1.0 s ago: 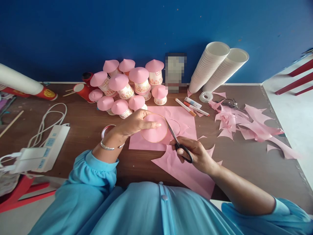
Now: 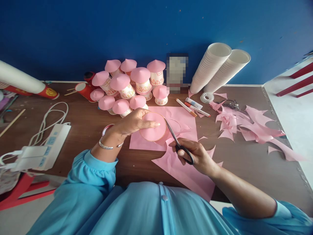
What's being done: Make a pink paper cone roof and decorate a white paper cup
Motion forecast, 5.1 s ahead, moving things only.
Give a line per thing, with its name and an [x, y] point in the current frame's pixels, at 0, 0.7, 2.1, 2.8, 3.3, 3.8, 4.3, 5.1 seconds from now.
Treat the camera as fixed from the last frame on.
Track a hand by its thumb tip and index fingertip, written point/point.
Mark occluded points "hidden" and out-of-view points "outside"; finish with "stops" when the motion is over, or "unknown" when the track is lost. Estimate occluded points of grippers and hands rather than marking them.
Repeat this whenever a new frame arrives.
black-handled scissors: [177, 143] [178, 143] [178, 143] [178, 143] [178, 143] [178, 143] [178, 144] [181, 137]
left hand: [161, 126]/[146, 124] [162, 128]/[145, 125] [161, 127]/[145, 124] [160, 127]/[148, 127] [161, 128]/[147, 126] [162, 125]/[148, 126] [162, 128]/[149, 127] [159, 118]/[152, 121]
right hand: [177, 150]/[169, 148] [178, 152]/[170, 149] [178, 152]/[170, 149] [178, 151]/[170, 150] [177, 151]/[171, 150] [177, 152]/[171, 150] [178, 153]/[170, 151] [179, 145]/[174, 142]

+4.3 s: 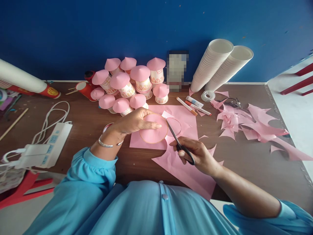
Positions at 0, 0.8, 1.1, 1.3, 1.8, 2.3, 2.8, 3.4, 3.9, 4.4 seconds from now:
pink paper circle: [154, 129] [151, 122] [144, 123] [142, 125] [145, 125] [147, 123] [146, 122] [151, 118] [161, 122] [164, 123]
black-handled scissors: [178, 142] [181, 136] [188, 132] [181, 143] [175, 166] [177, 171] [212, 149] [210, 137] [175, 125] [178, 124]
pink paper sheet with cutouts: [188, 169] [188, 169] [188, 169] [188, 169] [186, 157] [184, 154] [231, 140] [225, 134] stops
left hand: [161, 127]/[149, 126] [158, 116]/[152, 120] [150, 119]/[149, 117] [147, 120]/[145, 121] [147, 120]/[145, 124] [148, 121]/[148, 117] [145, 121]/[144, 116] [148, 118]/[147, 114] [159, 123]/[156, 124] [157, 119]/[158, 121]
right hand: [177, 152]/[170, 150] [178, 144]/[173, 140] [183, 138]/[183, 130] [189, 149]/[182, 144] [188, 167]/[181, 170] [188, 171]/[183, 172] [227, 154]/[219, 154] [197, 140]/[198, 135] [165, 128]/[172, 128] [168, 128]/[172, 128]

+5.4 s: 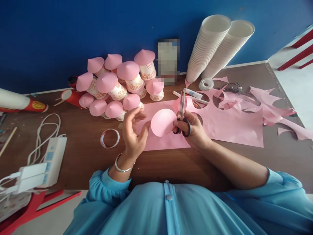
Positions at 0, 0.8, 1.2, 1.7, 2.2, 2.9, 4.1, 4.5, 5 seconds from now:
pink paper circle: [164, 123] [150, 117] [150, 117] [149, 117] [149, 117] [150, 117] [155, 120] stops
black-handled scissors: [182, 117] [178, 128] [180, 135] [182, 135] [184, 134] [182, 133] [175, 136] stops
left hand: [148, 122]/[142, 109] [149, 118]/[150, 117] [149, 118]/[149, 117] [148, 118]/[148, 116] [149, 118]/[148, 120] [149, 118]/[147, 122] [153, 119]/[152, 124] stops
right hand: [173, 123]/[178, 119] [170, 138]/[173, 131] [172, 145]/[172, 128] [175, 153]/[170, 129] [179, 149]/[173, 128] [180, 141]/[177, 133] [174, 144]/[170, 138] stops

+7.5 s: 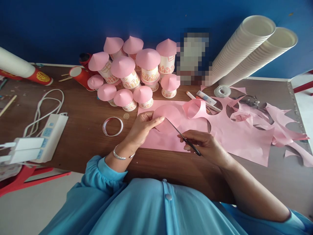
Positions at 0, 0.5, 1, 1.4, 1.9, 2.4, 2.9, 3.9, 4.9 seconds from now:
pink paper circle: [166, 118] [163, 116] [160, 113] [162, 113] [168, 123] [168, 122] [167, 129] [171, 124] [168, 123]
black-handled scissors: [184, 138] [184, 137] [188, 132] [192, 134] [196, 131] [200, 128] stops
right hand: [182, 145]/[177, 139] [182, 144]/[178, 140] [197, 138]/[190, 131] [196, 137]/[191, 132] [176, 130]/[184, 134] [178, 122]/[181, 126] [172, 123]/[172, 119] [179, 117]/[178, 114] [177, 121]/[179, 114]

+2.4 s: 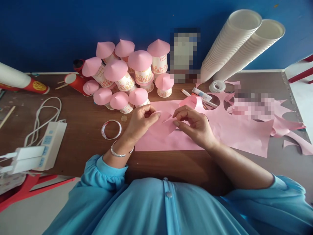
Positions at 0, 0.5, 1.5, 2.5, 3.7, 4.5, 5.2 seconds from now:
pink paper circle: [164, 121] [164, 129] [167, 123] [165, 122] [165, 123] [150, 126] [154, 127]
black-handled scissors: [188, 129] [188, 129] [188, 129] [188, 129] [188, 129] [189, 132] [216, 133]
pink paper sheet with cutouts: [237, 129] [237, 129] [237, 129] [237, 129] [237, 129] [237, 129] [258, 135]
left hand: [164, 113]/[156, 119] [170, 120]/[162, 127] [166, 124]/[166, 122] [167, 124]/[167, 121] [169, 125]/[171, 122] [151, 122]/[152, 121] [153, 125]/[149, 127]
right hand: [173, 121]/[177, 124] [167, 122]/[169, 119] [174, 116]/[174, 112] [173, 120]/[174, 112] [172, 121]/[173, 123] [191, 129]/[186, 128] [204, 114]/[196, 104]

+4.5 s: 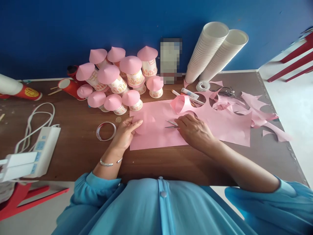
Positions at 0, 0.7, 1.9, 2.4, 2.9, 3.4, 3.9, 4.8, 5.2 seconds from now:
pink paper circle: [142, 123] [147, 126] [153, 120] [154, 123] [155, 129] stops
black-handled scissors: [178, 127] [195, 114] stops
pink paper sheet with cutouts: [223, 123] [237, 125] hidden [232, 113] [237, 112] [249, 108] stops
white glue stick: [190, 94] [190, 94] [190, 94] [190, 94] [190, 94] [192, 87] [163, 112] [156, 114] [156, 114]
left hand: [143, 120]/[145, 120] [145, 124]/[143, 126] [154, 117]/[150, 120] [150, 122]/[150, 115] [151, 122]/[152, 120] [149, 119]/[152, 116] [162, 113]/[162, 106] [155, 114]/[155, 113] [156, 114]/[155, 113]
right hand: [182, 125]/[177, 125] [192, 111]/[184, 102] unknown

